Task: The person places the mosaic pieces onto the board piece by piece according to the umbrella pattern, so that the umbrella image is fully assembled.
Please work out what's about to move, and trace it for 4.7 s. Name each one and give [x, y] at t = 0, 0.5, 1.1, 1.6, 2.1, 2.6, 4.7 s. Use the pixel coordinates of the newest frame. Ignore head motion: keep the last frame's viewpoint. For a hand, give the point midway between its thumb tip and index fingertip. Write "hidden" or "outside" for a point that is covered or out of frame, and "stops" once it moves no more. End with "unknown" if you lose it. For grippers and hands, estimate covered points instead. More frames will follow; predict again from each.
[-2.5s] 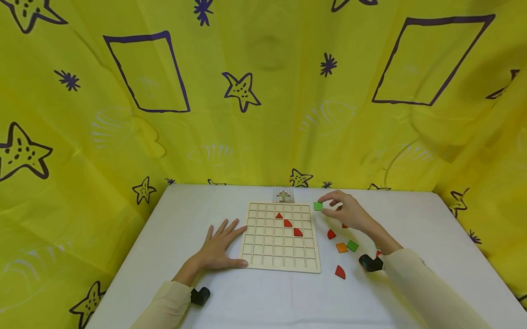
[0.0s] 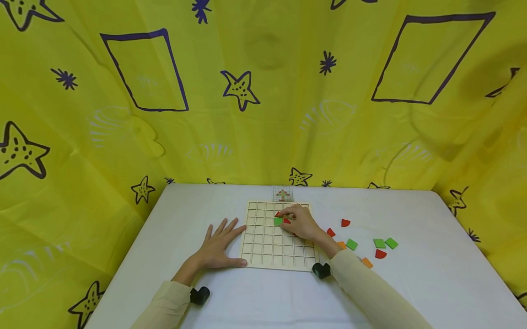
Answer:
right hand: [282, 222] [287, 219] [320, 223] [356, 228] [391, 236] [397, 242] [399, 245]

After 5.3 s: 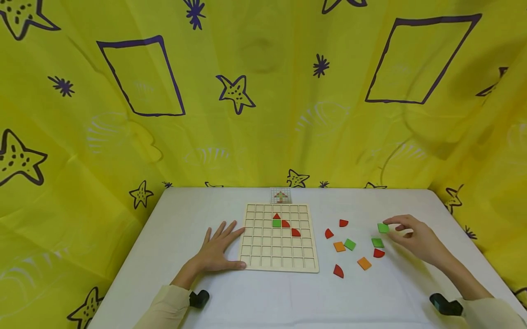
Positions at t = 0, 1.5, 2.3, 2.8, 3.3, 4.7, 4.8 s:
green square tile: [383, 228] [312, 215] [284, 221] [278, 226] [276, 229] stops
right hand: [390, 230] [319, 217] [289, 223] [284, 227] [281, 231] [286, 229] [289, 230]

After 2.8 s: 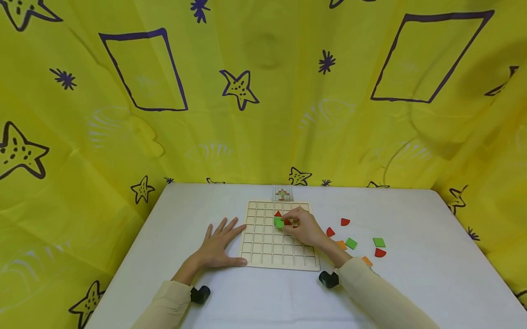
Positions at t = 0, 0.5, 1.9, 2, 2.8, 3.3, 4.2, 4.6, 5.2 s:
right hand: [285, 225] [283, 229] [287, 227] [291, 228] [345, 228] [355, 235] [357, 245] stops

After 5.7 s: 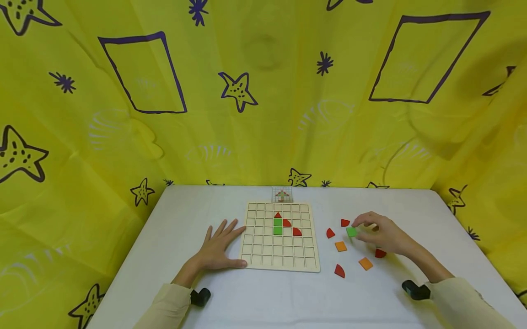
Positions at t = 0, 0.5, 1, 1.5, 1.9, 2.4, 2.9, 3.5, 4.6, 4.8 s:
green square tile: [352, 232] [346, 224] [329, 223] [305, 221] [295, 222] [290, 226] [287, 229] stops
right hand: [359, 233] [353, 226] [337, 224] [311, 223] [302, 224] [295, 228] [293, 230] [293, 232] [316, 225] [331, 225]

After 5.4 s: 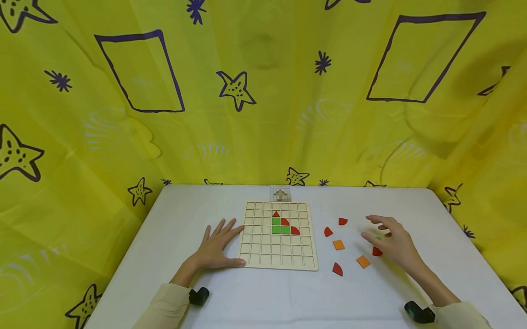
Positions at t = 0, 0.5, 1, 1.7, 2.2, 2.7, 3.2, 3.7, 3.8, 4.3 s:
green square tile: [379, 239] [379, 239] [376, 241] [376, 241] [375, 241] [370, 229] [355, 222] [326, 215] [319, 214] [289, 213]
right hand: [369, 227] [376, 235] [381, 241] [382, 243] [382, 243] [376, 232] [362, 224] [333, 218] [325, 217] [294, 215]

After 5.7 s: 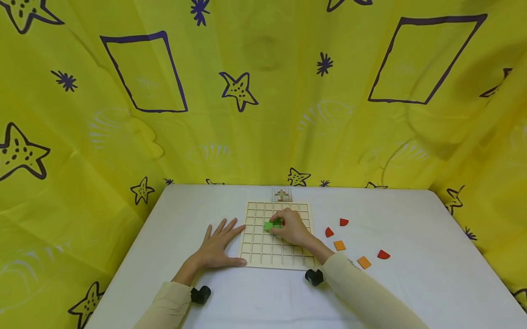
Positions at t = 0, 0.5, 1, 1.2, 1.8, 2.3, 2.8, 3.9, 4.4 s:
right hand: [273, 228] [272, 229] [272, 230] [272, 230] [272, 228] [287, 227] [319, 225] [334, 231] [335, 232]

